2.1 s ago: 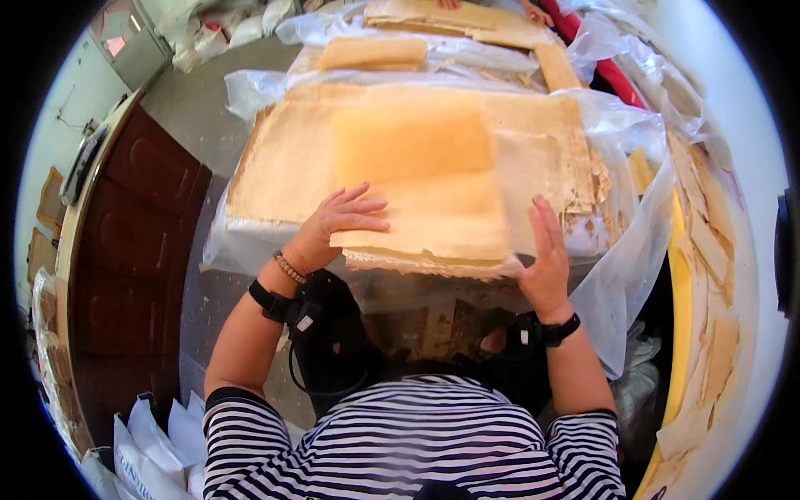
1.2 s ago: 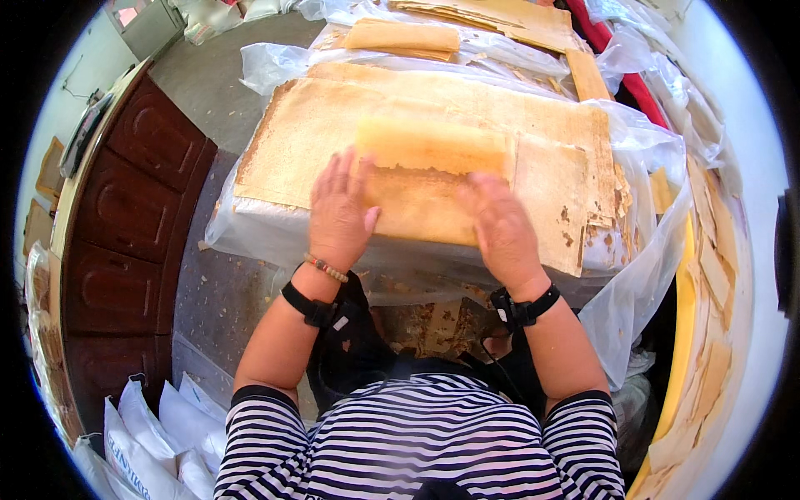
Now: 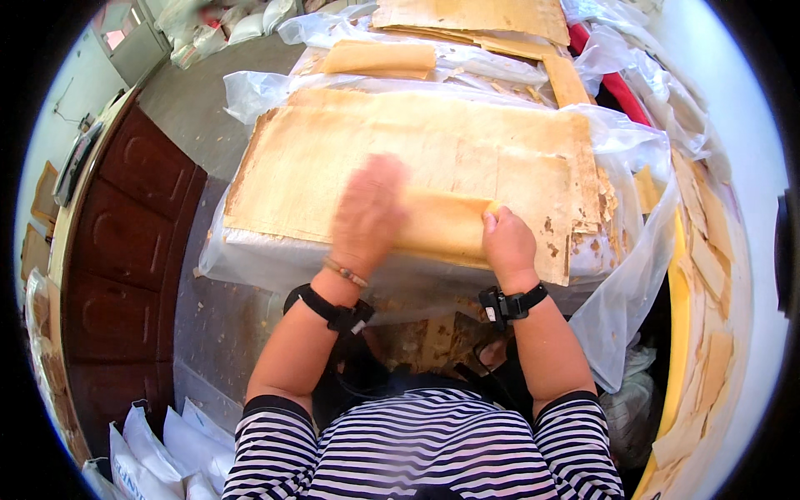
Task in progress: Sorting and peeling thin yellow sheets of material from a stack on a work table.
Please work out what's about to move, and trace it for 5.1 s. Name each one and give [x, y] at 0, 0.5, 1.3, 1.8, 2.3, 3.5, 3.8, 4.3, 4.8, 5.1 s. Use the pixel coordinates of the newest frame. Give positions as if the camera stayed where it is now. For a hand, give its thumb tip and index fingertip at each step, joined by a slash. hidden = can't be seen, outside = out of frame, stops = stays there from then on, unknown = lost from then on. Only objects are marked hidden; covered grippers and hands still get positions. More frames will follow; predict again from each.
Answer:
folded thin yellow sheet: [431, 225] [422, 217] [430, 208] [394, 52] [390, 59] [414, 63] stops
long thin yellow sheet: [419, 172] [419, 172] [419, 172] [419, 172] [419, 172] [419, 172] [419, 172] [433, 191] stops
left hand: [407, 208]/[397, 177] [420, 253]/[410, 188] [387, 229]/[408, 198] [364, 53]/[388, 42] [374, 77]/[388, 54] [507, 190]/[503, 172] [565, 311]/[561, 310] [549, 242]/[558, 225] [556, 256]/[559, 247] [553, 266]/[552, 248]
right hand: [488, 209]/[497, 216] [443, 233]/[457, 192] [488, 205]/[481, 186] [500, 215]/[493, 197] [515, 206]/[507, 192] [591, 237]/[560, 234] [586, 242]/[558, 242] [559, 263]/[552, 237] [552, 258]/[549, 236] [555, 247]/[550, 242]

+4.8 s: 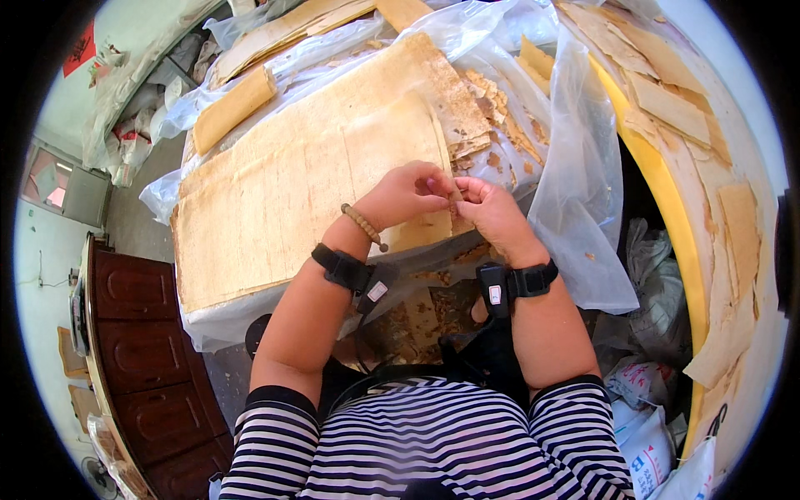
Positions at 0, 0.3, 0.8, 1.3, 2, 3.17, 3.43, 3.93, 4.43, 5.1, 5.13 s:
long thin yellow sheet: [312, 200] [312, 202] [313, 199] [311, 200] [314, 200] [317, 197] [318, 196] [315, 199] [308, 199] [297, 195] [286, 196]
left hand: [447, 200]/[449, 187] [438, 216]/[430, 196] [404, 210]/[407, 214] [411, 209]/[411, 203] [421, 218]/[425, 191] [442, 208]/[435, 191] [438, 199]/[435, 192] [421, 186]/[420, 192] [379, 159]/[380, 162] [339, 145]/[340, 145] [332, 143]/[334, 143]
right hand: [450, 203]/[440, 179] [446, 189]/[444, 185] [451, 180]/[452, 181] [439, 196]/[443, 197] [452, 184]/[453, 186] [508, 152]/[486, 169] [492, 160]/[473, 177] [440, 200]/[442, 200] [420, 207]/[433, 205] [381, 175]/[393, 153] [381, 176]/[396, 154]

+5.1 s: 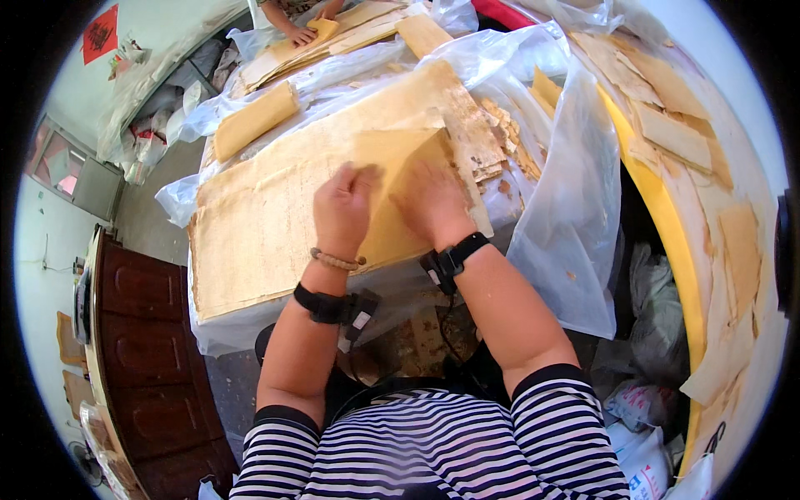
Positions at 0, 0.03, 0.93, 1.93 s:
long thin yellow sheet: [312, 210] [301, 210] [292, 221] [226, 163]
left hand: [357, 166]/[358, 165] [351, 163]/[352, 163] [352, 275]/[341, 259] [213, 246]/[228, 232]
right hand: [394, 196]/[407, 176] [394, 197]/[409, 177] [345, 176]/[345, 190] outside

